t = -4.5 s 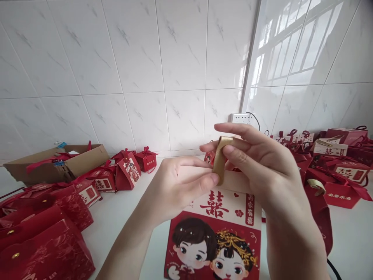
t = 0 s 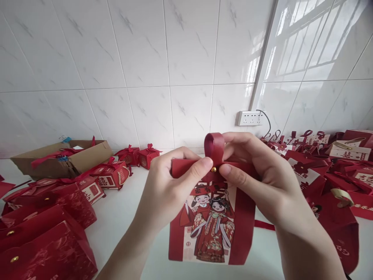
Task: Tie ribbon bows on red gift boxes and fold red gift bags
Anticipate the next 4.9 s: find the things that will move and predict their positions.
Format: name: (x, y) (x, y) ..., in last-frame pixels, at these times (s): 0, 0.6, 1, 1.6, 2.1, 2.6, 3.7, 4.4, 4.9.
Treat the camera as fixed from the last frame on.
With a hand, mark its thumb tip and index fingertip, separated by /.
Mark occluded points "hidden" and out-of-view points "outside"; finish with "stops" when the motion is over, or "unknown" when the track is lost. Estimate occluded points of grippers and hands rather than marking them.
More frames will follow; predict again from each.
bride and groom gift bag with red loop: (211, 212) (211, 181) (276, 227) (211, 207) (213, 222) (213, 224) (213, 229) (207, 211) (211, 219)
left hand: (211, 159)/(203, 176) (211, 171)/(215, 174) (224, 171)/(215, 163) (209, 161)/(199, 167) (201, 153)/(196, 174) (208, 162)/(211, 176) (205, 156)/(201, 176) (200, 156)/(193, 176) (203, 154)/(197, 175)
right hand: (221, 164)/(213, 143) (224, 172)/(219, 152) (240, 140)/(227, 168) (225, 170)/(217, 161) (221, 170)/(220, 173) (219, 171)/(220, 182) (217, 181)/(211, 179) (205, 177)/(213, 169) (205, 171)/(215, 168)

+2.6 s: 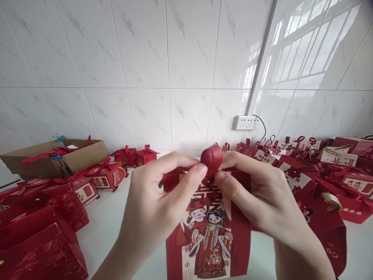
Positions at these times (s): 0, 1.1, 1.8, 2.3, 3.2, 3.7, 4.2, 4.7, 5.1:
bride and groom gift bag with red loop: (209, 226) (209, 230) (203, 212) (208, 220) (213, 220) (211, 219) (214, 220) (216, 223) (203, 185)
left hand: (205, 165)/(208, 178) (203, 159)/(198, 178) (198, 158)/(191, 178) (201, 157)/(194, 177) (203, 156)/(202, 162) (199, 158)/(201, 166) (202, 169)/(198, 185) (203, 174)/(202, 188) (192, 158)/(193, 166)
right hand: (216, 174)/(216, 184) (214, 183)/(208, 181) (202, 179)/(210, 171) (202, 173)/(212, 170) (210, 165)/(213, 165) (206, 166)/(208, 166) (206, 168)/(210, 167) (212, 169)/(212, 156) (210, 160)/(222, 139)

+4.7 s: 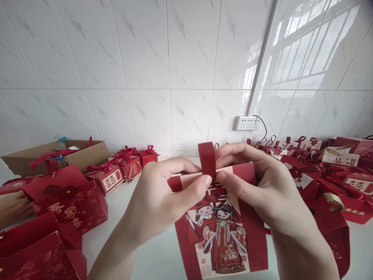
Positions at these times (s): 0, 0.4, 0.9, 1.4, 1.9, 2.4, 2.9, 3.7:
bride and groom gift bag with red loop: (220, 224) (206, 185) (231, 196) (220, 228) (218, 215) (225, 201) stops
left hand: (206, 175)/(205, 188) (195, 159)/(195, 167) (226, 179)/(217, 164) (222, 176)/(211, 182) (203, 157)/(199, 166) (211, 172)/(210, 175) (212, 169)/(212, 174) (209, 168)/(212, 167)
right hand: (216, 169)/(214, 157) (213, 161)/(225, 140) (227, 157)/(239, 177) (232, 157)/(230, 168) (221, 157)/(218, 158) (243, 142)/(239, 142) stops

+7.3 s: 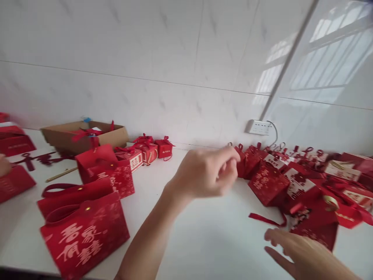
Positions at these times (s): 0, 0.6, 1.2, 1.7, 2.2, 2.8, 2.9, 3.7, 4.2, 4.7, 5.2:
red gift box with bow and gold rope handles: (147, 152) (147, 152) (150, 153) (152, 152) (169, 152) (250, 128) (255, 129) (248, 162) (252, 157) (251, 156) (245, 149)
left hand: (228, 162)/(233, 166) (157, 157)/(149, 148) (157, 158)/(150, 150) (156, 154)/(148, 152) (175, 157)/(158, 154) (232, 164)/(243, 153) (229, 165)/(240, 162) (232, 178)/(234, 123) (230, 170)/(247, 127) (234, 170)/(245, 122) (228, 170)/(225, 120)
right hand: (252, 241)/(250, 241) (199, 190)/(199, 198) (200, 194)/(198, 200) (199, 197)/(197, 202) (199, 189)/(198, 185) (248, 147)/(278, 117) (248, 151)/(296, 114) (261, 174)/(292, 125) (280, 169)/(295, 145) (267, 158)/(269, 158) (302, 150)/(289, 140)

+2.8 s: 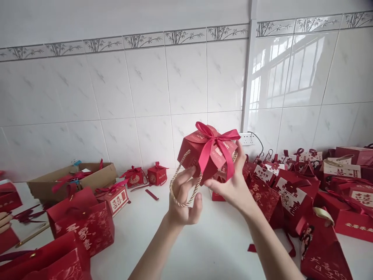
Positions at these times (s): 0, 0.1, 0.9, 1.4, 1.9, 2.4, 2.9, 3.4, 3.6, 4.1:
red gift box with bow and gold rope handles: (208, 154) (214, 154) (195, 195) (193, 192) (197, 190) (192, 183) (196, 179) (194, 211) (195, 215) (192, 217)
left hand: (197, 195)/(202, 182) (194, 197)/(202, 193) (193, 214)/(177, 159) (193, 203)/(187, 162) (197, 203)/(183, 158) (193, 203)/(175, 155) (193, 198)/(178, 155) (190, 222)/(184, 195) (195, 211)/(184, 199) (197, 215)/(182, 202)
right hand: (204, 176)/(230, 140) (208, 179)/(240, 137) (222, 204)/(223, 154) (225, 200)/(219, 177) (214, 188)/(212, 189) (233, 180)/(227, 168) (219, 166)/(222, 178) (206, 204)/(209, 213) (206, 205)/(211, 215) (190, 250)/(201, 259)

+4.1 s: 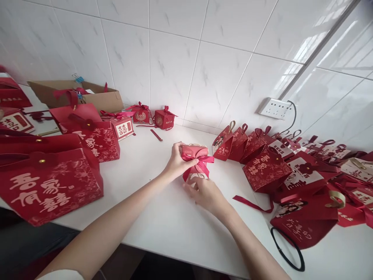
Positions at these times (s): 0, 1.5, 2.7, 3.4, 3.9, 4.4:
red gift box with bow and gold rope handles: (195, 159) (195, 160) (198, 158) (198, 157) (197, 161) (203, 160)
left hand: (197, 161)/(185, 147) (199, 165)/(186, 149) (188, 151)/(186, 154) (189, 150)/(185, 154) (199, 164)/(190, 145) (186, 148)/(192, 147)
right hand: (184, 183)/(191, 191) (206, 158)/(210, 166) (213, 158)/(214, 164) (209, 168)/(215, 150) (200, 180)/(210, 149) (210, 165)/(213, 155)

